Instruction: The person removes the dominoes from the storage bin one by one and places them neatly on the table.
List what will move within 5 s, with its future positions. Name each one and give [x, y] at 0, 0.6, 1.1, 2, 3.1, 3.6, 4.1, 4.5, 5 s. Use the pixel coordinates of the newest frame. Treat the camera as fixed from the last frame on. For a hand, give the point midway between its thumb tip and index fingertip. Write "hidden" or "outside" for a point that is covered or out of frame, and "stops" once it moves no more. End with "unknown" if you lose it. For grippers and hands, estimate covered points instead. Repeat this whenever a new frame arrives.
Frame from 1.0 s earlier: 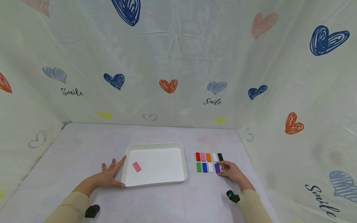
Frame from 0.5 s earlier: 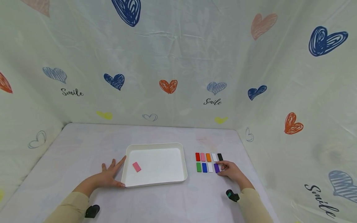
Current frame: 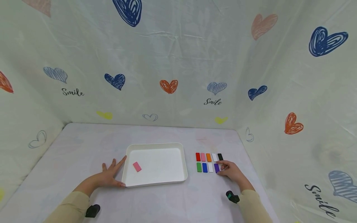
right hand: [216, 169] [201, 166] [187, 168] [159, 166] [138, 167] [135, 167] [133, 169] stops

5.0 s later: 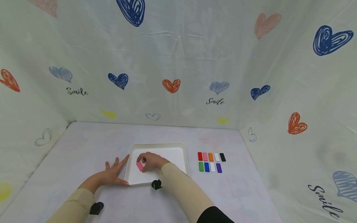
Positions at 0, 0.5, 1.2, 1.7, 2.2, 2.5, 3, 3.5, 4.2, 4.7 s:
pink domino: [140, 166] [141, 168] [146, 169] [157, 170] [170, 169] [178, 167] [191, 165] [205, 166] [221, 170] [225, 168]
right hand: [137, 169] [137, 170] [142, 172] [154, 173] [167, 172] [175, 171] [189, 168] [204, 169] [219, 173] [223, 171]

